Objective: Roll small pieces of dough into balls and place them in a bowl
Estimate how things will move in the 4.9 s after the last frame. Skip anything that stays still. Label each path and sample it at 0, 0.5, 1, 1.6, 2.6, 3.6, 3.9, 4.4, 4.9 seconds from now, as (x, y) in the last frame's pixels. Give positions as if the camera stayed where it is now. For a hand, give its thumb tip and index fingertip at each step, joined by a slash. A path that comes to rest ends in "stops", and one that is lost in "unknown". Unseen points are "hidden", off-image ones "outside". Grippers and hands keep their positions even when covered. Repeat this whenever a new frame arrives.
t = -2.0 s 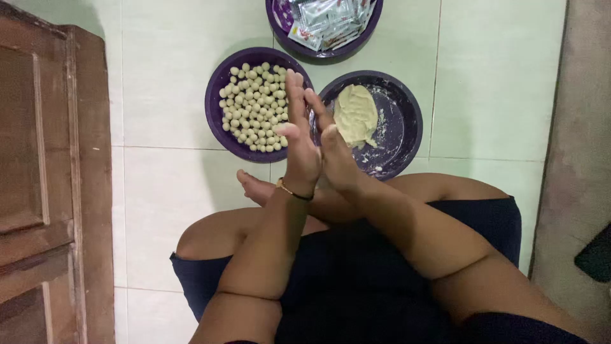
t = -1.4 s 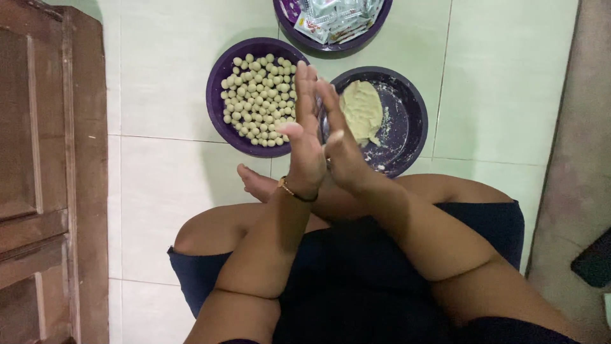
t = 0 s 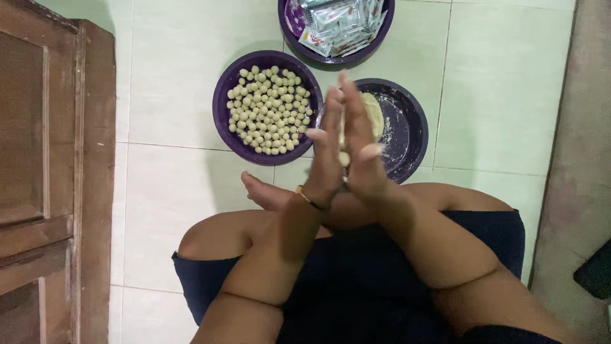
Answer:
small pale dough ball: (344, 159) (332, 160) (327, 157) (342, 151) (310, 126) hidden hidden hidden hidden
left hand: (329, 128)/(334, 85) (286, 126)/(307, 77) (289, 128)/(313, 75) (289, 123)/(341, 105) (269, 127)/(296, 111) (366, 144)/(370, 126) (362, 154)/(355, 122) (365, 144)/(364, 134) (362, 139)/(361, 135)
right hand: (379, 151)/(350, 78) (296, 175)/(330, 104) (341, 148)/(323, 94) (415, 114)/(347, 84) (338, 92)/(313, 104) (384, 128)/(387, 131) (373, 145)/(391, 139) (384, 130)/(386, 125) (374, 133)/(375, 135)

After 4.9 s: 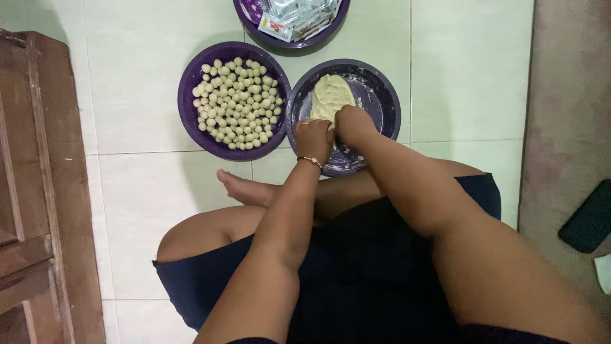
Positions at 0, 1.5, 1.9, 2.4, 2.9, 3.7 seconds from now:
small pale dough ball: hidden (327, 117) (325, 99) (300, 95) (293, 112) (285, 135)
left hand: (332, 131)/(330, 127) (324, 122)/(326, 115) (327, 102)/(324, 102) (301, 109)/(293, 94) (290, 106)/(299, 99) (219, 109)/(285, 66)
right hand: (344, 123)/(344, 125) (331, 124)/(331, 117) (330, 96)/(331, 97) (305, 105)/(306, 95) (296, 110)/(291, 98) (318, 123)/(298, 70)

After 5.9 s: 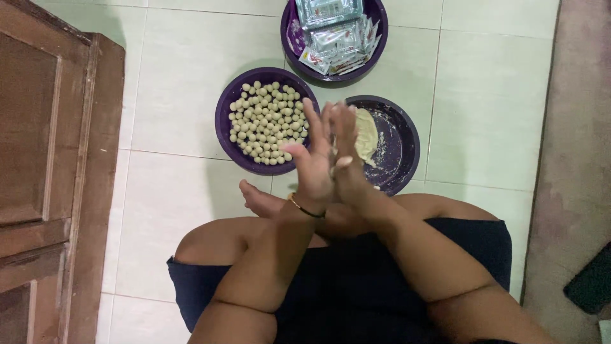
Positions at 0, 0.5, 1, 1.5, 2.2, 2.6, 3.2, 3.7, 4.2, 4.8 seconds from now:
small pale dough ball: hidden hidden (356, 168) (354, 168) (359, 173) (340, 176) hidden hidden hidden hidden
left hand: (286, 152)/(310, 99) (314, 144)/(339, 109) (327, 153)/(343, 108) (323, 155)/(341, 109) (325, 160)/(349, 113) (304, 158)/(321, 106) (300, 153)/(323, 104) (288, 155)/(312, 102) (313, 160)/(337, 112) (319, 165)/(338, 116)
right hand: (344, 162)/(341, 106) (375, 150)/(358, 96) (391, 155)/(372, 98) (390, 145)/(369, 91) (404, 141)/(375, 87) (366, 167)/(344, 111) (359, 169)/(343, 106) (315, 146)/(339, 110) (353, 152)/(358, 101) (360, 156)/(361, 91)

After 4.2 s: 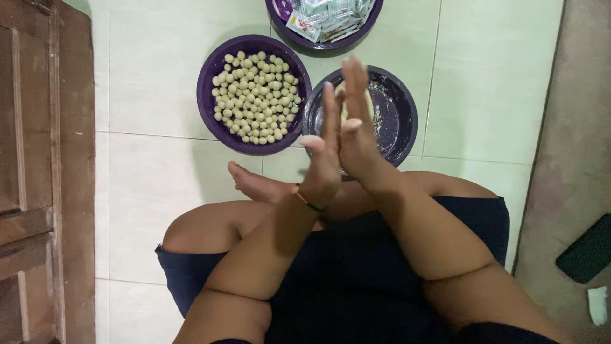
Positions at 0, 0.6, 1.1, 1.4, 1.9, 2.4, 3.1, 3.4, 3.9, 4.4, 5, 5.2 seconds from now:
left hand: (300, 140)/(326, 84) (307, 145)/(328, 89) (310, 134)/(333, 87) (287, 133)/(308, 80) (289, 135)/(317, 82) (313, 135)/(339, 89) (313, 139)/(334, 86) (276, 127)/(301, 77) (268, 129)/(301, 79) (305, 136)/(331, 86) (299, 133)/(329, 82) (266, 131)/(298, 75)
right hand: (344, 129)/(348, 70) (351, 134)/(351, 59) (364, 140)/(350, 66) (325, 135)/(317, 78) (352, 121)/(341, 65) (387, 123)/(363, 60) (391, 126)/(364, 60) (329, 166)/(322, 93) (310, 152)/(309, 87) (337, 126)/(336, 70) (372, 121)/(347, 59) (346, 139)/(323, 74)

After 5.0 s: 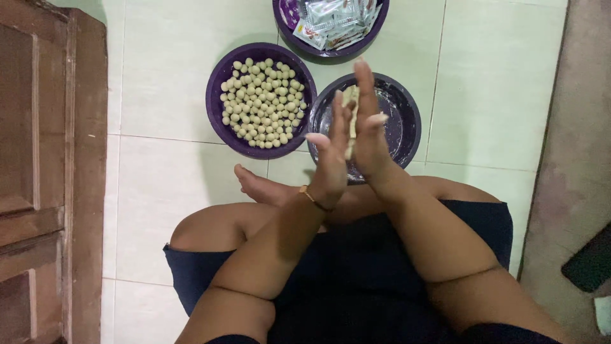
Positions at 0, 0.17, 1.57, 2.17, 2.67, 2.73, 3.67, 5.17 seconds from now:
left hand: (306, 135)/(336, 87) (273, 132)/(306, 80) (283, 128)/(312, 81) (276, 127)/(309, 84) (275, 128)/(312, 79) (265, 128)/(297, 77) (332, 132)/(346, 89) (291, 128)/(334, 103)
right hand: (378, 125)/(355, 65) (352, 141)/(331, 79) (309, 175)/(311, 106) (300, 169)/(301, 106) (348, 119)/(336, 80) (334, 159)/(311, 99) (360, 138)/(355, 78) (366, 123)/(340, 87)

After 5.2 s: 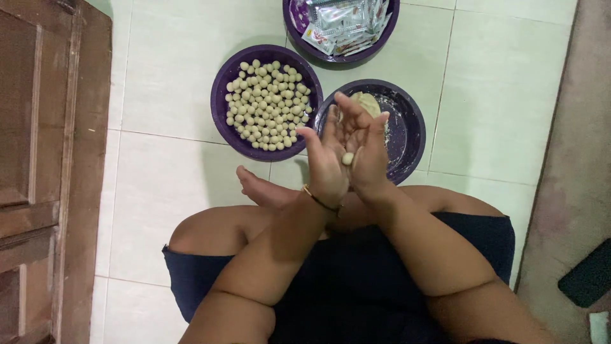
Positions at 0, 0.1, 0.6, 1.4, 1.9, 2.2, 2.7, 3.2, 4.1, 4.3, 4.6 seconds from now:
small pale dough ball: (347, 159) (344, 159) (342, 148) (318, 124) (307, 113) hidden hidden hidden hidden hidden hidden
left hand: (295, 128)/(339, 105) (288, 127)/(332, 107) (294, 122)/(339, 112) (261, 119)/(294, 114) (254, 117)/(288, 111) (260, 112)/(294, 109) (356, 126)/(352, 128) (341, 140)/(338, 138) (346, 138)/(345, 137) (346, 137)/(345, 135) (345, 136)/(344, 132)
right hand: (372, 126)/(347, 89) (368, 123)/(342, 94) (363, 102)/(334, 98) (308, 118)/(309, 119) (316, 101)/(312, 108) (321, 99)/(318, 104) (384, 118)/(383, 122) (356, 141)/(356, 133) (352, 139)/(354, 136) (351, 140)/(354, 135) (355, 139)/(355, 131)

